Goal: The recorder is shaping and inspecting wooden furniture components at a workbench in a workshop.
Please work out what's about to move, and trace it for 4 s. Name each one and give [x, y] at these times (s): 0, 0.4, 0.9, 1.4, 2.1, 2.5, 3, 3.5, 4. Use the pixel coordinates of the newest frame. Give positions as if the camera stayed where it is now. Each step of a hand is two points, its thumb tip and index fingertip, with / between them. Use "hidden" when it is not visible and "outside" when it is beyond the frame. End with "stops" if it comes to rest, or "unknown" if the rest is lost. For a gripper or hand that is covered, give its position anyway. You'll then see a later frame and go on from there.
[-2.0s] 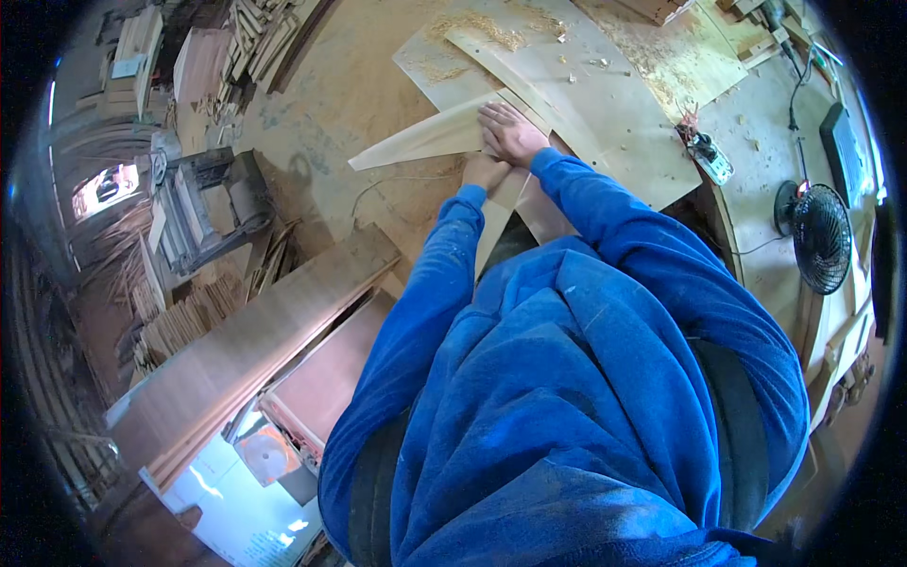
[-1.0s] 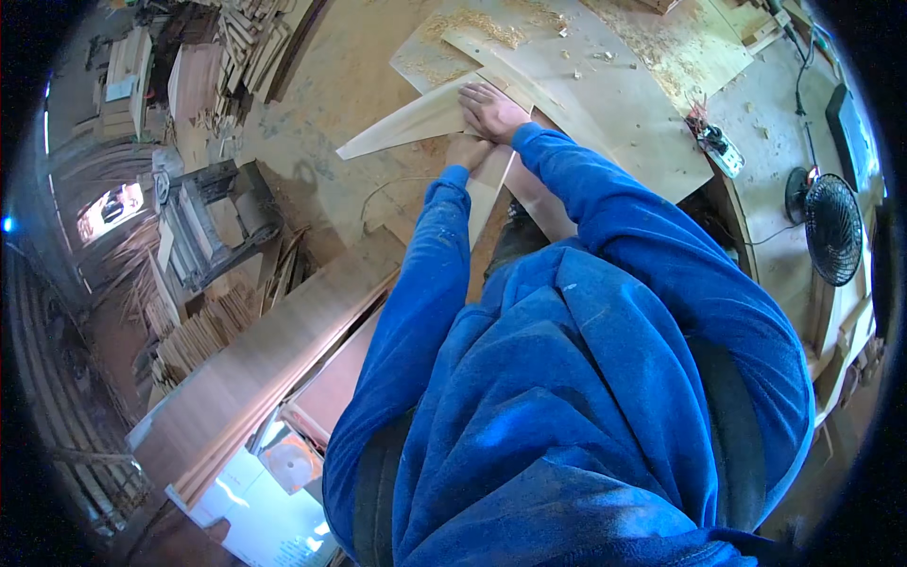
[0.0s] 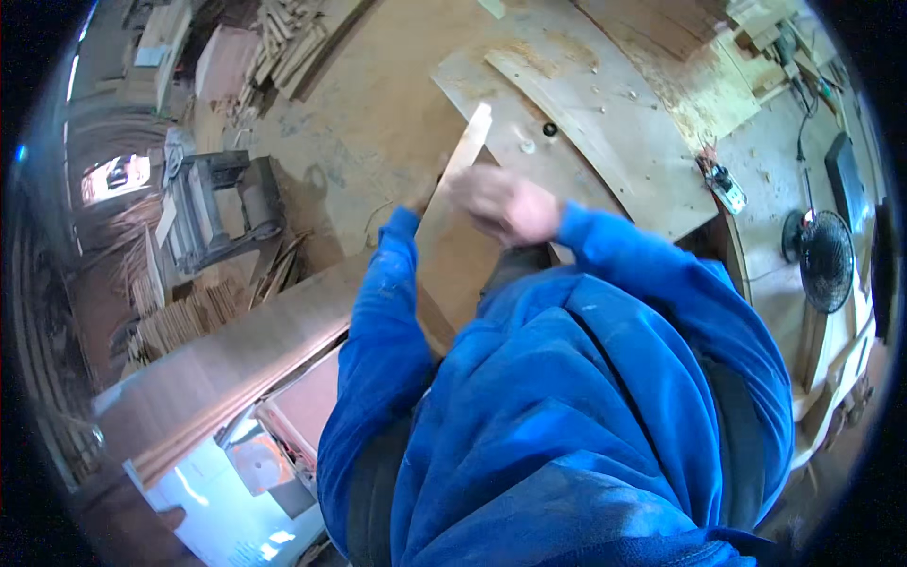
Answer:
V-shaped light wooden furniture piece: [456, 163] [444, 201] [480, 228] [493, 235] [429, 285] [447, 228] [495, 179] [519, 195] [512, 187]
left hand: [449, 178]/[456, 178] [430, 227]/[465, 235] [459, 245]/[485, 253] [468, 262]/[488, 252] [351, 242]/[386, 246] [443, 281]/[448, 237] [522, 224]/[513, 198] [542, 211]/[537, 211] [536, 203]/[529, 200]
right hand: [479, 216]/[455, 198] [543, 224]/[531, 199] [547, 191]/[538, 154] [555, 238]/[551, 187] [452, 311]/[477, 270] [489, 255]/[541, 212] [537, 173]/[563, 158] [546, 233]/[542, 203] [545, 209]/[542, 186]

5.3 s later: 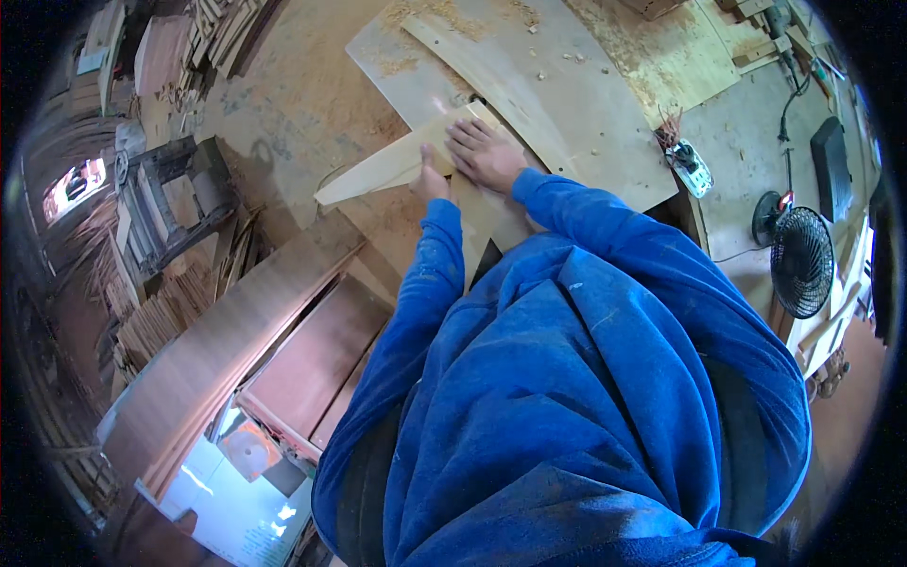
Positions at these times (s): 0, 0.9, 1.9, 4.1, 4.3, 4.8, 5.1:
V-shaped light wooden furniture piece: [432, 140] [427, 129] [417, 121] [403, 108] [397, 108] [398, 103] [395, 100]
left hand: [423, 143]/[428, 151] [418, 136]/[424, 141] [407, 128]/[415, 135] [393, 116]/[402, 117] [389, 115]/[399, 117] [386, 109]/[398, 110] [385, 107]/[395, 109]
right hand: [456, 160]/[449, 138] [450, 155]/[443, 132] [441, 147]/[433, 123] [424, 132]/[418, 109] [420, 132]/[416, 108] [417, 126]/[412, 103] [415, 124]/[410, 100]

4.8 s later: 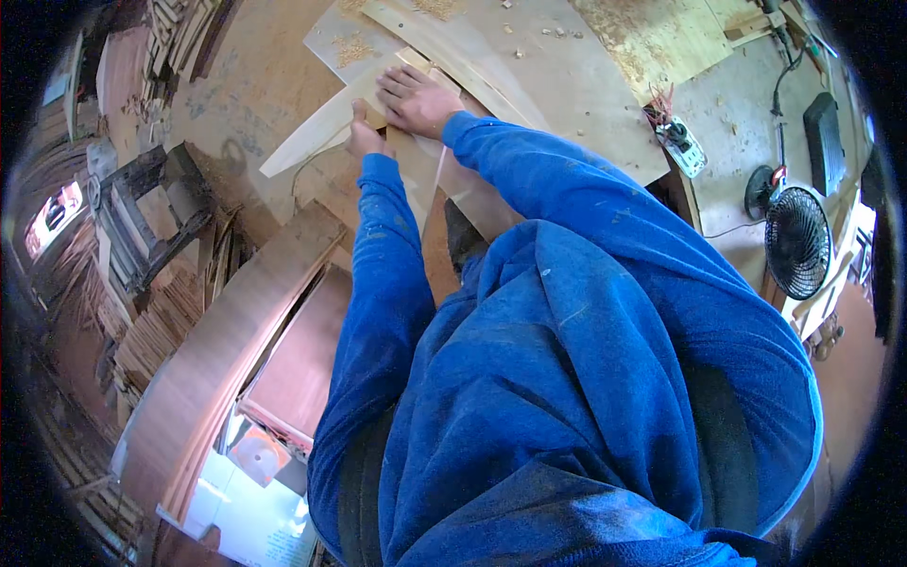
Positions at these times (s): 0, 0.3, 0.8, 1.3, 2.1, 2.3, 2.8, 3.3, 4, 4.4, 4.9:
V-shaped light wooden furniture piece: [366, 91] [362, 88] [359, 84] [356, 81] [346, 81] [345, 80] [348, 83] [385, 121] [397, 97] [392, 89] [381, 86]
left hand: [354, 98]/[367, 97] [352, 96]/[363, 97] [349, 93]/[358, 95] [347, 89]/[358, 90] [338, 88]/[349, 91] [336, 89]/[350, 89] [338, 92]/[364, 82] [344, 114]/[365, 106] [364, 97]/[374, 100] [358, 94]/[367, 90] [347, 88]/[363, 89]
right hand: [388, 114]/[380, 89] [386, 112]/[378, 86] [383, 108]/[375, 83] [379, 104]/[374, 81] [368, 101]/[363, 81] [370, 102]/[363, 80] [365, 124]/[355, 108] [446, 170]/[438, 151] [424, 149]/[421, 106] unknown

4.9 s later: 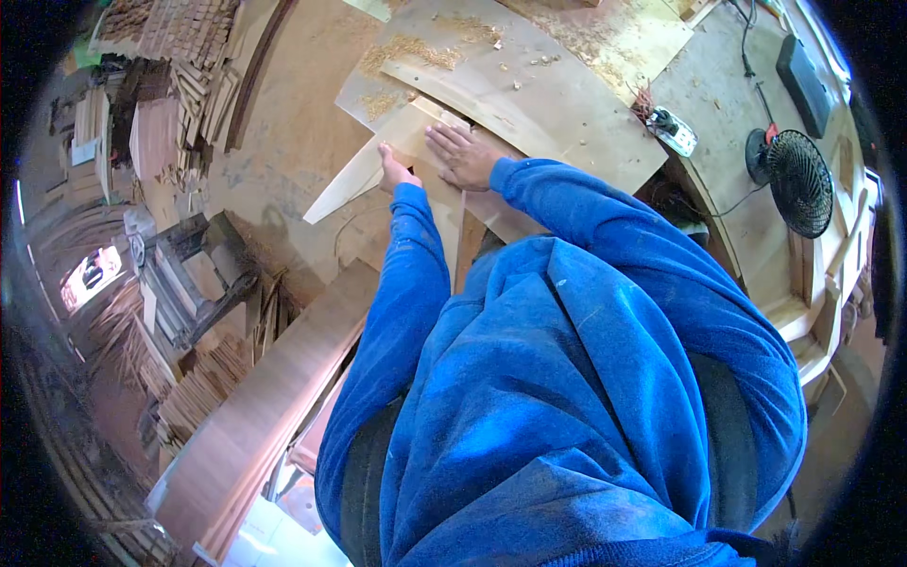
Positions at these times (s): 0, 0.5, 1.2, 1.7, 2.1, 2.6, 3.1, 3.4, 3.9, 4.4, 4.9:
V-shaped light wooden furniture piece: [408, 136] [402, 130] [395, 203] [400, 220] [434, 188] [450, 175] [480, 177] [487, 176] [469, 177] [460, 163] [451, 163]
left hand: [379, 142]/[393, 142] [373, 144]/[388, 143] [336, 209]/[368, 188] [333, 230]/[367, 200] [367, 210]/[374, 192] [431, 173]/[419, 175] [456, 179]/[450, 185] [461, 181]/[460, 197] [495, 182]/[482, 185] [493, 170]/[470, 184] [483, 170]/[465, 184]
right hand: [441, 174]/[430, 137] [438, 171]/[422, 135] [516, 213]/[507, 204] [514, 222]/[504, 214] [508, 212]/[496, 190] [504, 205]/[498, 180] [542, 240]/[516, 205] [547, 239]/[521, 210] [536, 225]/[509, 197] [576, 97]/[575, 78] [566, 69]/[574, 46]

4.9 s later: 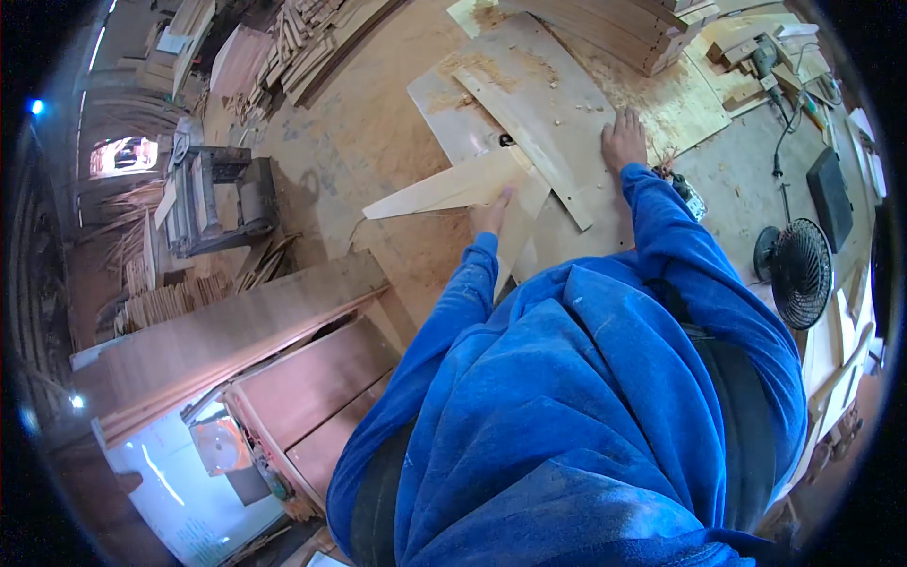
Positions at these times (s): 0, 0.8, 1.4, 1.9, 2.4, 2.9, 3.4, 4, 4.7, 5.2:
V-shaped light wooden furniture piece: [482, 176] [479, 175] [478, 173] [478, 169] [479, 167] [473, 165] [472, 161] [469, 157] [463, 153] [459, 153]
left hand: [507, 190]/[488, 200] [494, 186]/[479, 196] [489, 189]/[479, 192] [494, 182]/[482, 189] [492, 180]/[477, 187] [490, 176]/[477, 186] [488, 171]/[474, 181] [484, 169]/[468, 178] [478, 165]/[468, 176] [475, 163]/[468, 171]

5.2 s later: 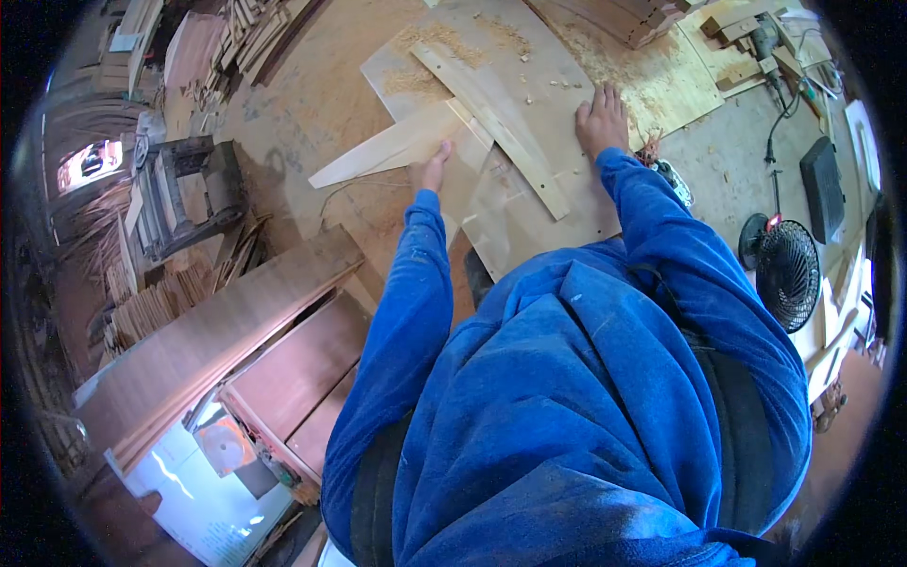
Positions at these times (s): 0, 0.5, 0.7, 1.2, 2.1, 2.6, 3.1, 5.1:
V-shaped light wooden furniture piece: [428, 130] [435, 127] [430, 127] [431, 125] [436, 120] [430, 126] [437, 117] [424, 110]
left hand: [445, 142]/[439, 148] [450, 140]/[439, 147] [447, 139]/[439, 145] [449, 138]/[440, 143] [447, 131]/[444, 130] stops

